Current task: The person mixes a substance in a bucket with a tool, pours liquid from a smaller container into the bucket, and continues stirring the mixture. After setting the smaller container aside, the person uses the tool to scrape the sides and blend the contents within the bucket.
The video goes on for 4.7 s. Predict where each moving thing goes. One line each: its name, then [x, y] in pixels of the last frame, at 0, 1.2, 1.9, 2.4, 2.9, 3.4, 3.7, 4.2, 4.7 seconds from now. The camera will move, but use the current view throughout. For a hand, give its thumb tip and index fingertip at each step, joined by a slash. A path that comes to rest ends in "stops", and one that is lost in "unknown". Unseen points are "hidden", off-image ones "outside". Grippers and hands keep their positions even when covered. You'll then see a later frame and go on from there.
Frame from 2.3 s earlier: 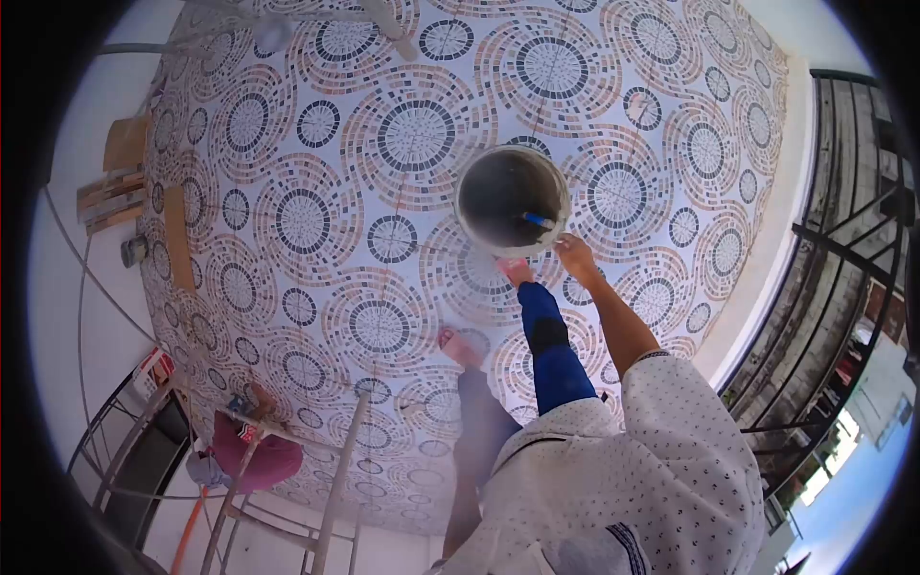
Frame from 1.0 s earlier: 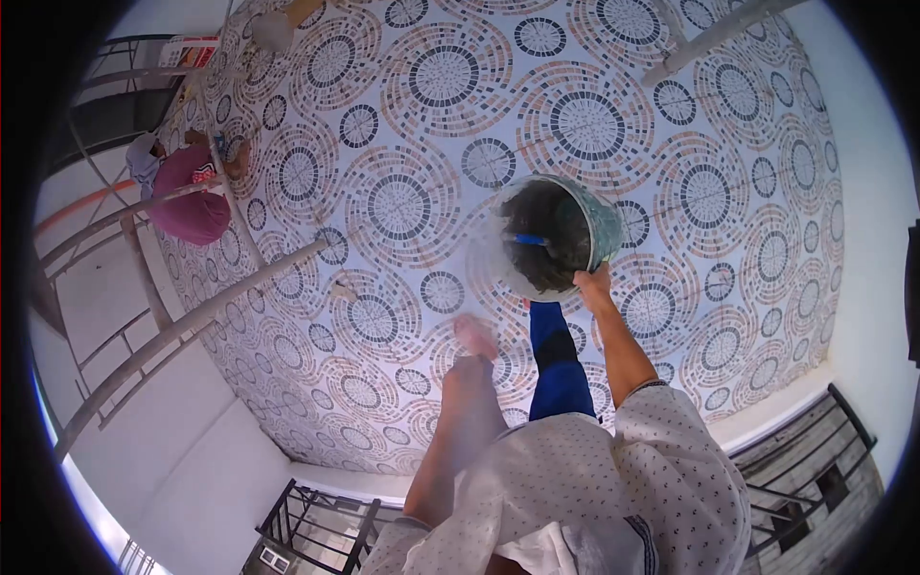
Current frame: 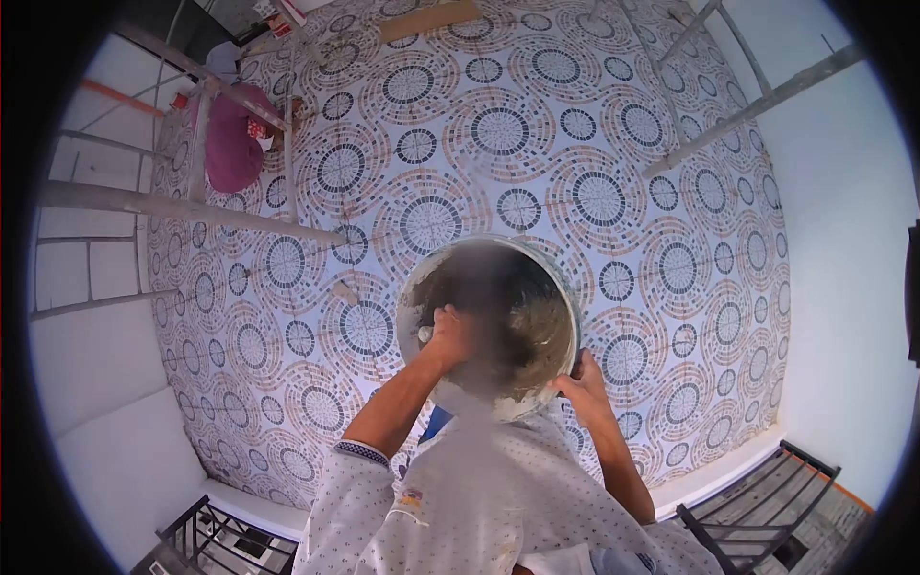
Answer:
large green mixing bucket: [489, 328] [470, 320] [453, 334] [452, 333] [449, 342] [447, 348] [451, 345] [458, 323] [474, 333]
blue-handled trowel: [437, 331] [458, 271] [443, 331] [405, 289] [416, 331] [429, 373] [478, 369] [474, 302] [489, 300]
left hand: [468, 336]/[463, 331] [451, 315]/[452, 295] [449, 356]/[445, 344] [475, 310]/[489, 284] [414, 339]/[426, 330] [448, 375]/[452, 369] [488, 370]/[489, 371] [462, 337]/[458, 320] [476, 334]/[475, 324]
right hand: [552, 380]/[560, 356] [555, 382]/[535, 366] [539, 374]/[526, 368] [518, 372]/[516, 387] [528, 381]/[522, 392] [539, 384]/[519, 380] [553, 373]/[529, 366] [564, 346]/[539, 335] [577, 365]/[553, 349]

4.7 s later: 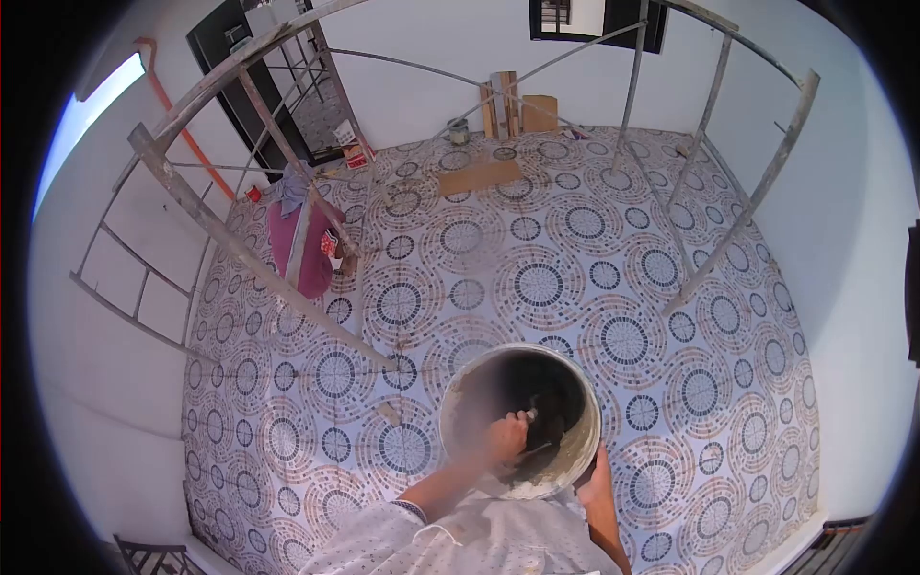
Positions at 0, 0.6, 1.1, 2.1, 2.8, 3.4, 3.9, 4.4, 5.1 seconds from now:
large green mixing bucket: [520, 421] [525, 418] [514, 409] [442, 375] [341, 389] [362, 371] [383, 346] [433, 346] [523, 544]
blue-handled trowel: [528, 417] [509, 431] [493, 424] [439, 402] [355, 409] [351, 391] [366, 374] hidden hidden
left hand: [520, 426]/[520, 419] [502, 443]/[506, 428] [481, 439]/[487, 425] [422, 406]/[414, 400] [321, 403]/[319, 397] [307, 374]/[307, 378] [346, 440]/[347, 439] [320, 377]/[322, 378] [351, 489]/[350, 493]
right hand: [601, 439]/[582, 431] [598, 448]/[578, 442] [586, 431]/[569, 427] [488, 366]/[484, 379] [378, 373]/[382, 382] [407, 364]/[406, 376] [422, 331]/[423, 348] [451, 334]/[449, 345] [537, 562]/[532, 557]

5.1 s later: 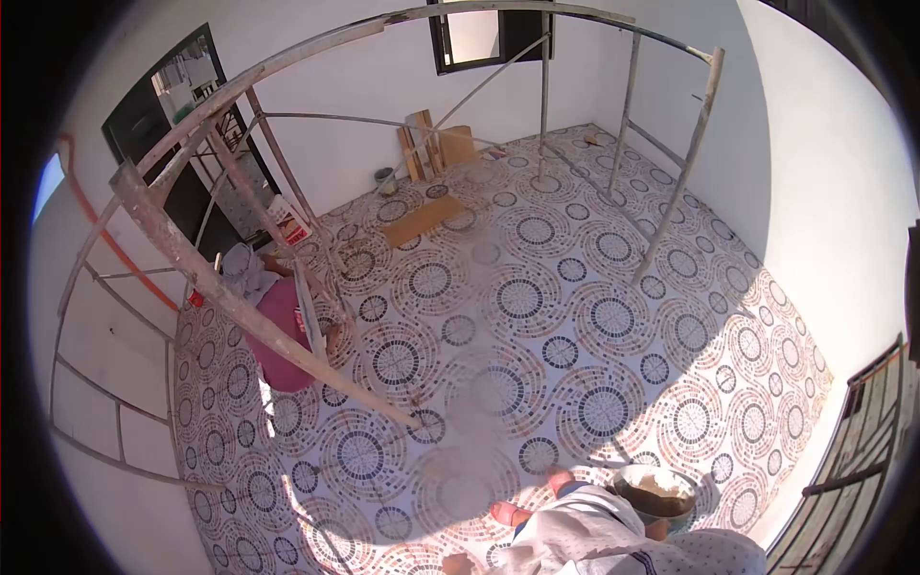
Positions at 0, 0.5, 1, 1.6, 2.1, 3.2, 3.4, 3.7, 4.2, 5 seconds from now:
large green mixing bucket: [651, 497] [701, 516] [744, 439] [752, 343] [764, 267] [700, 164] [688, 148] [664, 124] [589, 77] [512, 91]
left hand: [473, 546]/[473, 550] [524, 437]/[524, 441] [616, 367]/[615, 371] [673, 250]/[670, 255] [687, 231]/[684, 234] [641, 166]/[641, 167] [633, 153]/[632, 155] [619, 130]/[618, 132] [578, 109]/[577, 110] [540, 106]/[542, 109]
right hand: [674, 500]/[663, 504] [718, 489]/[706, 497] [746, 438]/[734, 448] [762, 335]/[755, 348] [762, 255]/[759, 267] [702, 162]/[705, 169] [691, 151]/[695, 152] [671, 123]/[672, 128] [604, 74]/[601, 80] [512, 68]/[512, 75]

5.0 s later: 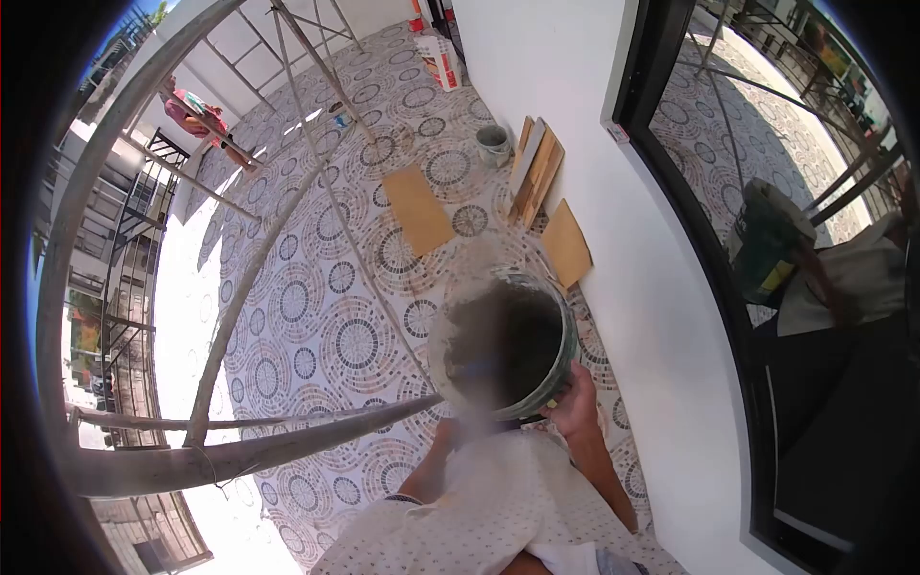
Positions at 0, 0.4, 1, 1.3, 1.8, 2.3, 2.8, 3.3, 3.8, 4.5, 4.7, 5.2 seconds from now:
large green mixing bucket: [503, 349] [456, 245] [421, 116] [415, 79] [391, 35] [377, 31] [369, 22] [365, 44] [365, 60] stops
left hand: [467, 424]/[460, 425] [433, 296]/[425, 294] [362, 148]/[380, 145] [362, 98]/[379, 98] [351, 53]/[365, 54] [344, 43]/[355, 45] [347, 31]/[354, 34] [347, 55]/[355, 57] [351, 69]/[357, 73] [337, 109]/[341, 111] stops
right hand: [576, 365]/[557, 363] [514, 241]/[503, 250] [467, 97]/[459, 108] [462, 68]/[458, 78] [422, 19]/[419, 28] [404, 17]/[403, 25] [387, 11]/[393, 17] [376, 32]/[382, 37] [377, 49]/[382, 56] stops

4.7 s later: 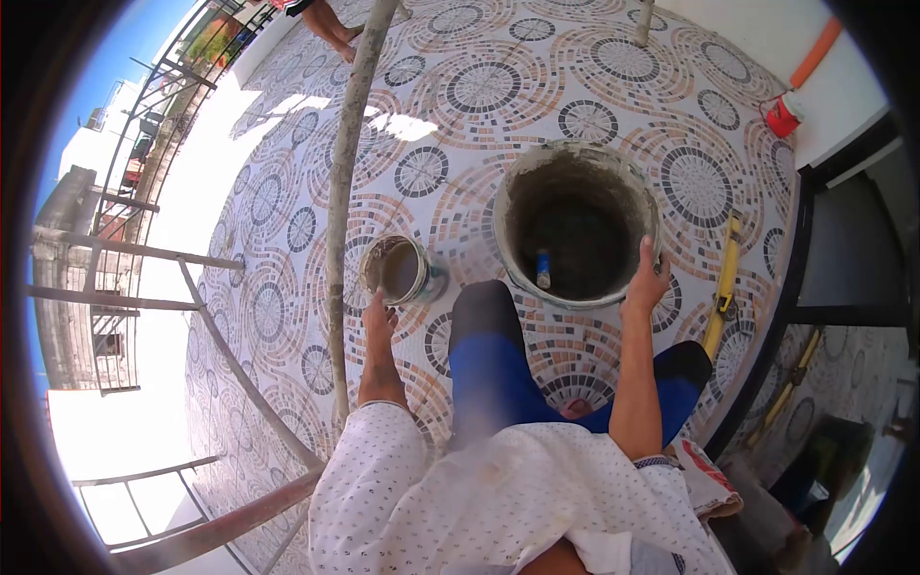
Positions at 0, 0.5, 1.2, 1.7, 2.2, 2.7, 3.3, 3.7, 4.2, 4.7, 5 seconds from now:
large green mixing bucket: [576, 224] [577, 226] [580, 227] [584, 228] [595, 232] stops
small pail with blue label: [402, 272] [403, 273] [420, 276] [435, 222] [459, 195] [477, 190] [486, 189] [495, 191] stops
left hand: [380, 290]/[385, 297] [390, 296]/[391, 297] [400, 298]/[397, 294] [402, 242]/[393, 239] [426, 193]/[407, 204] [456, 172]/[428, 181] [480, 168]/[450, 170] [499, 167]/[468, 165] [498, 164]/[465, 155] stops
right hand: [645, 239]/[659, 251] [642, 237]/[657, 251] [645, 242]/[654, 254] [652, 243]/[654, 259] [663, 247]/[657, 259] stops

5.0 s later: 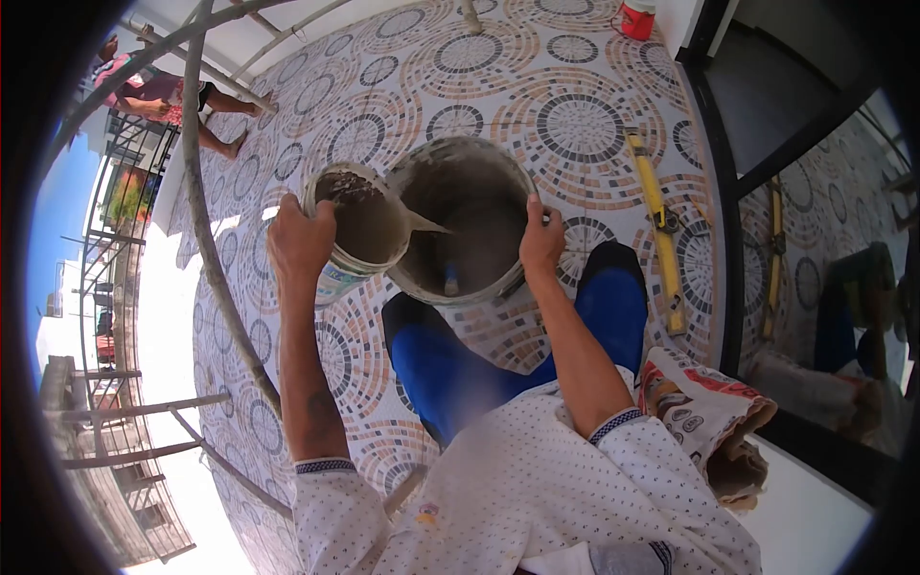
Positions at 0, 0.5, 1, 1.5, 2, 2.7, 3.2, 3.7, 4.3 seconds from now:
left hand: [322, 204]/[299, 211] [328, 199]/[306, 206] [339, 195]/[311, 197] [343, 197]/[313, 192] [342, 198]/[313, 194] [377, 197]/[345, 191] [310, 241]/[294, 259] [308, 249]/[292, 267] [312, 244]/[296, 260]

